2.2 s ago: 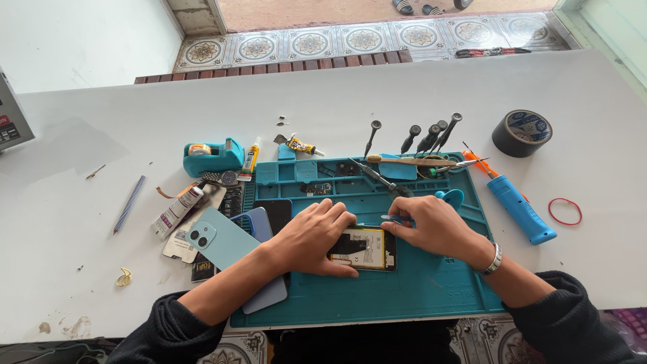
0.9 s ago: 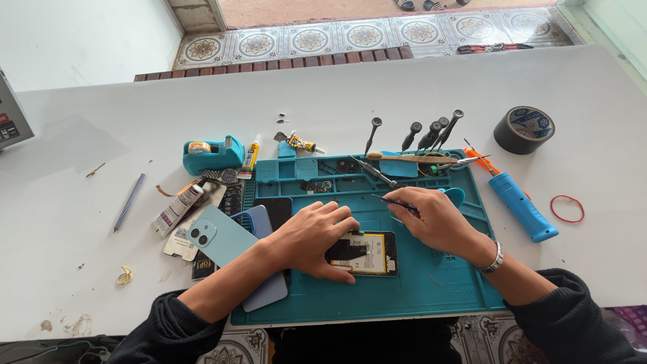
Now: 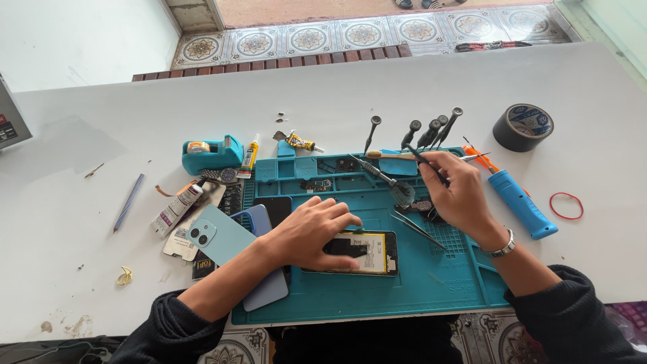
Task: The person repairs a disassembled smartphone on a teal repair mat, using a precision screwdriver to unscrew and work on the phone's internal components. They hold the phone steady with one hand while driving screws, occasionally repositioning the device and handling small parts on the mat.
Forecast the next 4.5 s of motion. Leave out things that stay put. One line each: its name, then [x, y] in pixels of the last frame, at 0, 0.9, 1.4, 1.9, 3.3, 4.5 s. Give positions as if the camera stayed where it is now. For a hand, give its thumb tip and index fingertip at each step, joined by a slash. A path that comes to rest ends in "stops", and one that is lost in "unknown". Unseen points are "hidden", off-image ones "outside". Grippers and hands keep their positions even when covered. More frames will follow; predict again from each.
grey precision screwdriver: [380, 175] [380, 175] [412, 161] [474, 162] outside [580, 258]
opened smartphone with exposed battery: [352, 252] [417, 307] stops
thin dark blue pry tool: [427, 165] [421, 175] hidden hidden [604, 129] [604, 129]
left hand: [356, 271]/[352, 224] [333, 208]/[321, 178] [350, 209]/[345, 194] [354, 190]/[352, 184] [499, 120]/[500, 138] [486, 183]/[468, 222]
right hand: [421, 167]/[419, 155] [436, 184]/[424, 167] [432, 184]/[444, 167] [512, 143]/[528, 113] outside outside

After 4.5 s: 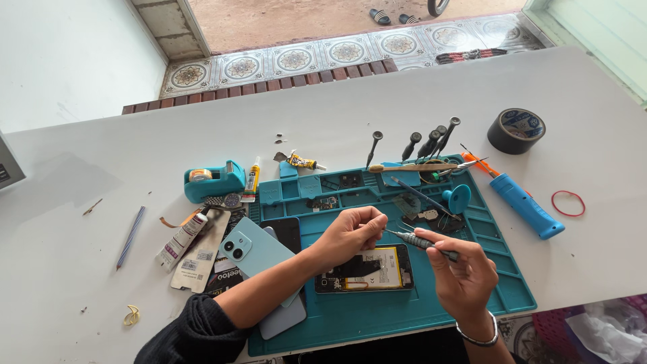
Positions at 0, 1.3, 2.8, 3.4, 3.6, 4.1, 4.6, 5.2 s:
grey precision screwdriver: [423, 244] [438, 244] [421, 238] [416, 237] [417, 236] [421, 235] [416, 235] [410, 238]
left hand: [383, 218]/[381, 233] [394, 234]/[398, 244] [347, 191]/[351, 198] [335, 221]/[340, 217] [337, 218]/[337, 219] [337, 210]/[335, 210] [361, 211]/[350, 206] [364, 194]/[364, 201]
right hand: [431, 248]/[439, 241] [443, 243]/[464, 227] [423, 239]/[433, 226] [417, 244]/[423, 222] [422, 240]/[427, 222] [413, 242]/[430, 224] [416, 243]/[424, 221] [410, 249]/[417, 227]

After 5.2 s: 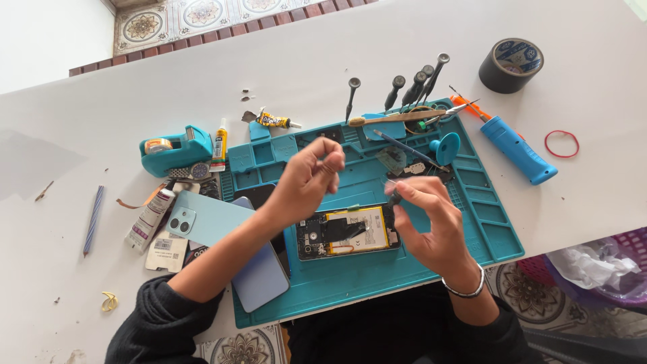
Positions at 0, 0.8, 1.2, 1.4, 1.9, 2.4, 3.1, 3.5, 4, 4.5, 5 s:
grey precision screwdriver: [394, 197] [405, 196] [431, 204] [425, 207] [424, 204] [420, 205] [429, 201] [423, 215] [411, 203] [406, 201] [400, 207]
opened smartphone with exposed battery: [347, 232] [347, 232] [347, 232] [347, 232] [347, 232] [347, 232] [347, 232] [354, 229] [351, 218] stops
left hand: [342, 154]/[344, 161] [361, 184]/[364, 197] [367, 190]/[369, 202] [369, 194]/[371, 205] [371, 197]/[371, 207] [371, 198]/[370, 208] [374, 200]/[379, 200] [380, 258]/[378, 195] [379, 235]/[367, 186] [382, 237]/[382, 202] [380, 237]/[382, 202]
right hand: [395, 209]/[401, 187] [395, 205]/[418, 187] [426, 208]/[477, 204] [420, 211]/[468, 205] [419, 210]/[467, 202] [416, 212]/[460, 203] [424, 206]/[470, 197] [416, 216]/[445, 197] [404, 207]/[421, 184] [401, 206]/[414, 182] [401, 213]/[405, 190]

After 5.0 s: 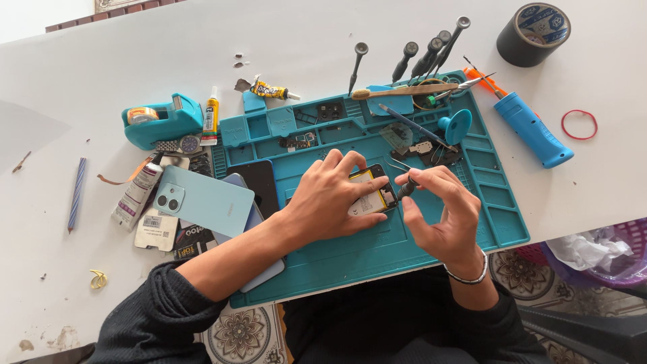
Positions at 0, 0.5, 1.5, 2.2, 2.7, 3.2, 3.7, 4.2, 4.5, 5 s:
grey precision screwdriver: [406, 189] [406, 194] [408, 192] [406, 189] [405, 192] [403, 193] [406, 189] [424, 183] [421, 189] [416, 188]
left hand: [383, 220]/[385, 182] [382, 219]/[385, 181] [315, 160]/[320, 157] [316, 156]/[309, 157] [321, 161]/[309, 159] [317, 156]/[310, 153] [359, 181]/[347, 178] [372, 182]/[373, 186] [371, 180]/[369, 188] [370, 178]/[367, 190]
right hand: [406, 195]/[413, 171] [398, 198]/[413, 179] [414, 202]/[419, 171] [407, 201]/[420, 170] [408, 201]/[419, 172] [394, 202]/[411, 181] [400, 196]/[418, 173] [412, 192]/[450, 175] [418, 198]/[465, 188] [415, 198]/[454, 186]

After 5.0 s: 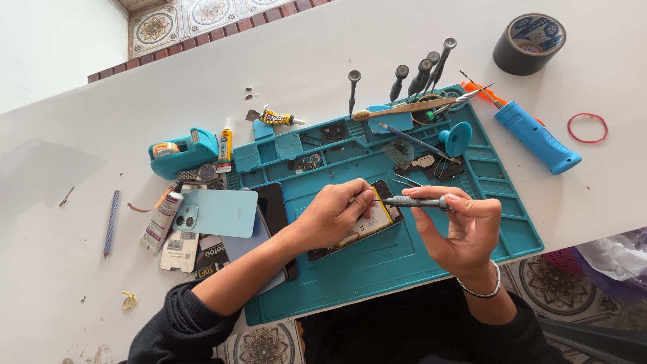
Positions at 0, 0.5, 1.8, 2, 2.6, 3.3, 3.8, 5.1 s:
grey precision screwdriver: [414, 202] [415, 201] [414, 200] [411, 204] [410, 206] [424, 202] [419, 195] [392, 199]
left hand: [373, 195]/[372, 206] [373, 192]/[370, 205] [373, 191]/[369, 208] [371, 190]/[368, 209] [371, 186]/[366, 205] [369, 188]/[377, 200] [382, 224]/[377, 210] [388, 228]/[376, 199]
right hand: [415, 212]/[449, 199] [416, 211]/[451, 197] [415, 210]/[450, 193] [413, 211]/[427, 194] [413, 213]/[427, 204] [419, 208]/[452, 190] [412, 203]/[443, 192] [392, 217]/[400, 195]

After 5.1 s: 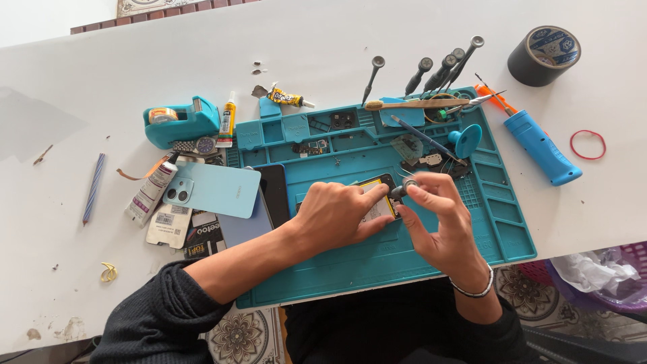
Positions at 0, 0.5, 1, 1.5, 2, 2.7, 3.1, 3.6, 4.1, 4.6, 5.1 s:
grey precision screwdriver: [400, 190] [406, 186] [406, 187] [406, 187] [407, 190] [414, 186] [417, 185] [432, 193] [426, 204] [421, 205] [420, 203]
left hand: [391, 220]/[380, 190] [345, 159]/[343, 152] [328, 158]/[337, 150] [336, 166]/[339, 161] [338, 161]/[329, 161] [322, 152]/[318, 156] [331, 162]/[326, 164] [366, 198]/[355, 192] [377, 185]/[372, 196] stops
right hand: [396, 209]/[411, 186] [403, 206]/[421, 188] [400, 206]/[420, 183] [404, 205]/[424, 187] [404, 202]/[423, 189] [411, 196]/[436, 182] [412, 195]/[438, 180] [427, 198]/[469, 186] [428, 208]/[476, 202] [424, 208]/[469, 201] [421, 209]/[464, 198]

